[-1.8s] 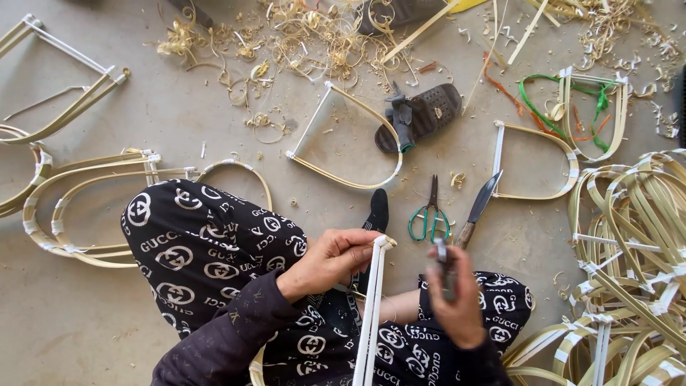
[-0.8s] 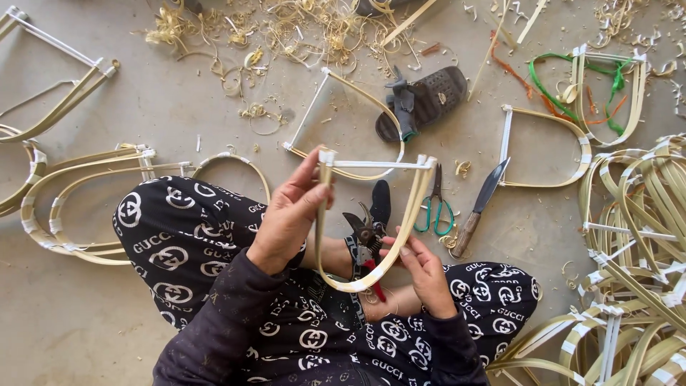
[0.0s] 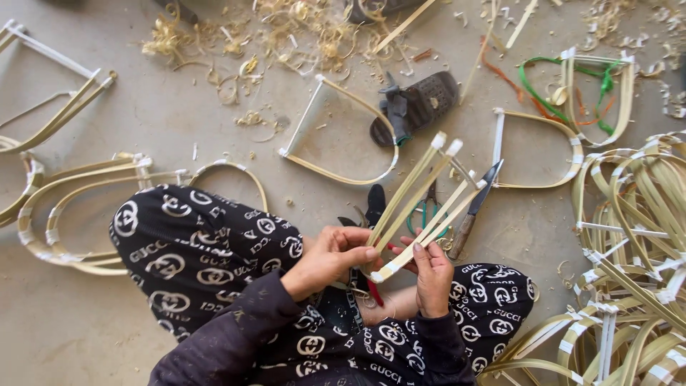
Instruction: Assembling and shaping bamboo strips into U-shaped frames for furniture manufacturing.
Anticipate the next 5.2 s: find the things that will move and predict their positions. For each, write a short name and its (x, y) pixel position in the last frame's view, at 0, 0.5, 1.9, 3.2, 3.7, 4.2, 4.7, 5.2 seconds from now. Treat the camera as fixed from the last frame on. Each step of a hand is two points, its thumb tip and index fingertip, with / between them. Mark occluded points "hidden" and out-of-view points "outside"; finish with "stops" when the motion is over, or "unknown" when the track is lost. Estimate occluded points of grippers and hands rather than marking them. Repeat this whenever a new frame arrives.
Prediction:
U-shaped bamboo frame with white crossbar: (420, 209) (402, 221) (407, 222) (384, 253) (379, 284) (343, 296) (363, 304) (330, 291)
left hand: (373, 248)/(384, 240) (354, 227)/(372, 209) (368, 253)/(381, 238) (374, 273)/(383, 263) (380, 240)/(391, 219) (394, 241)/(410, 233) (395, 244)/(414, 233) (362, 213)/(377, 198)
right hand: (419, 245)/(416, 229) (420, 246)/(412, 232) (485, 248)/(454, 225) (410, 229)/(405, 229) (398, 243)/(385, 239) (363, 265)/(361, 252) (357, 264)/(355, 249) (382, 254)/(376, 236)

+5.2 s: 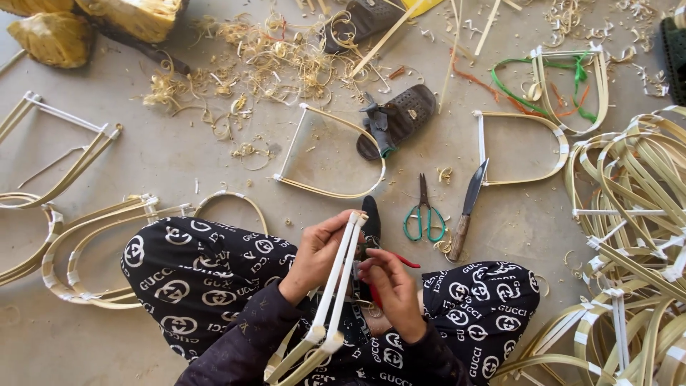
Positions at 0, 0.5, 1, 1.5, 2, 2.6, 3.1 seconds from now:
U-shaped bamboo frame with white crossbar: (327, 311) (339, 328) (371, 264) (380, 274) (613, 204) hidden hidden
left hand: (349, 231)/(362, 215) (357, 244)/(371, 228) (345, 258)/(344, 213) (357, 294)/(361, 234) (290, 214)/(291, 189) (339, 207)/(337, 186) (333, 200)/(330, 193)
right hand: (376, 269)/(368, 252) (386, 266)/(380, 249) (408, 250)/(395, 242) (404, 253)/(394, 251) (609, 241)/(584, 230) (438, 240)/(432, 231) (426, 242)/(421, 234)

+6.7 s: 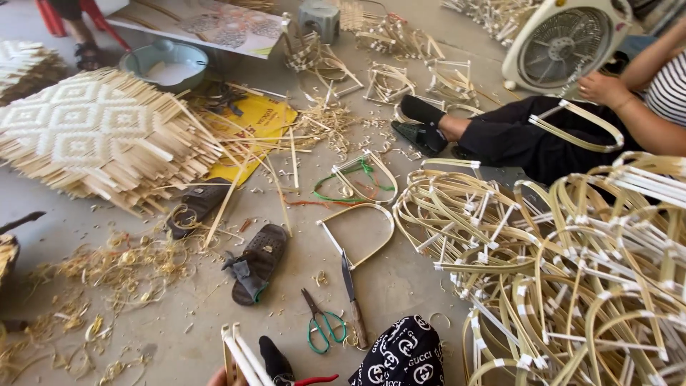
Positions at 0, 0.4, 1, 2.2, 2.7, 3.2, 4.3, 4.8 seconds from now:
U-shaped bamboo frame with white crossbar: (244, 359) outside outside hidden hidden outside outside outside
red-handled pruning shears: (300, 380) (300, 380) (300, 380) (300, 380) (300, 380) outside (346, 334) (342, 353)
left hand: (241, 368)/(243, 350) (260, 329)/(266, 310) outside/(295, 381) unknown
right hand: (592, 77)/(567, 96) (354, 335)/(349, 350) (319, 384)/(315, 348) unknown

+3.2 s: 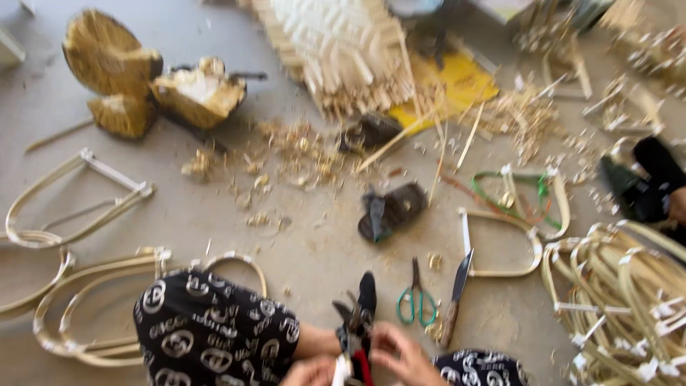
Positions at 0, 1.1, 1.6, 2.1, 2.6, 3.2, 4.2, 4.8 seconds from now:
U-shaped bamboo frame with white crossbar: (341, 373) outside outside outside outside outside (362, 348) outside
red-handled pruning shears: (357, 338) (440, 330) (429, 343) (409, 358) (382, 351) (364, 349) (415, 300) (410, 345)
left hand: (327, 363)/(338, 353) (346, 332)/(353, 330) (351, 337)/(362, 327) (352, 345)/(363, 337) (335, 342)/(349, 332) (334, 349)/(349, 342) (345, 354)/(357, 309) (368, 342)/(380, 334)
right hand: (373, 357)/(384, 318) (390, 355)/(411, 314) (404, 362)/(397, 344) (394, 370)/(387, 353) (374, 369)/(376, 330) (350, 365)/(354, 325) (381, 322)/(379, 308) (396, 364)/(409, 331)

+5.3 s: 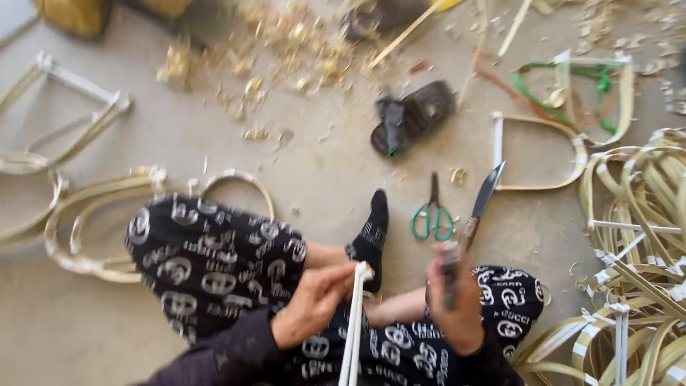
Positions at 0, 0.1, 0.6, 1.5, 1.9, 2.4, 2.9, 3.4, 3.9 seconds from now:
U-shaped bamboo frame with white crossbar: (353, 332) (353, 333) (344, 336) (315, 281) (393, 246) (419, 268) (363, 280) (384, 247) (387, 197)
red-handled pruning shears: (449, 273) (461, 268) (392, 296) (374, 270) (372, 276) stops
left hand: (353, 280)/(363, 269) (354, 279)/(366, 269) (352, 285)/(364, 269) (299, 214)/(307, 190) (353, 241)/(354, 186) (376, 244)/(386, 222) (348, 215)/(357, 208) (335, 209)/(338, 192) (337, 201)/(346, 195)
right hand: (421, 275)/(424, 258) (435, 267)/(434, 254) (387, 306)/(391, 271) (358, 297)/(381, 250) (414, 259)/(405, 243) (413, 270)/(406, 252) (376, 283)/(357, 284) (437, 248)/(399, 249) (468, 263)/(411, 246)

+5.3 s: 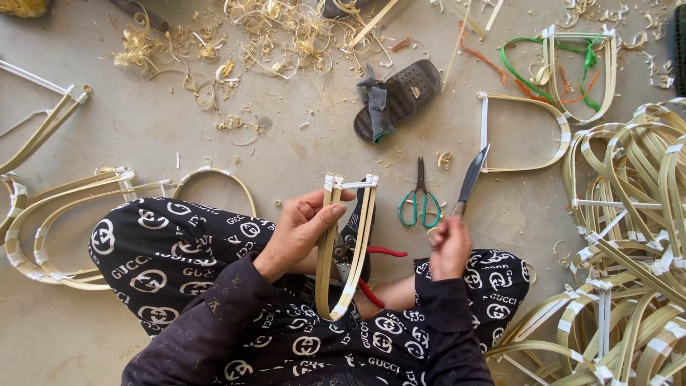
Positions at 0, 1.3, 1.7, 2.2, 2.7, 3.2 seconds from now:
U-shaped bamboo frame with white crossbar: (346, 241) (345, 317) (358, 323) (358, 326) (368, 328) (383, 332)
left hand: (341, 208)/(355, 198) (381, 248)/(398, 232) (385, 256)/(400, 243) (386, 257)/(397, 249) (392, 268)/(403, 266) (396, 275)/(404, 273)
right hand: (450, 218)/(442, 222) (406, 260)/(412, 246) (401, 260)/(407, 251) (404, 266)/(404, 254) (415, 263)/(410, 253) (405, 273)/(410, 269)

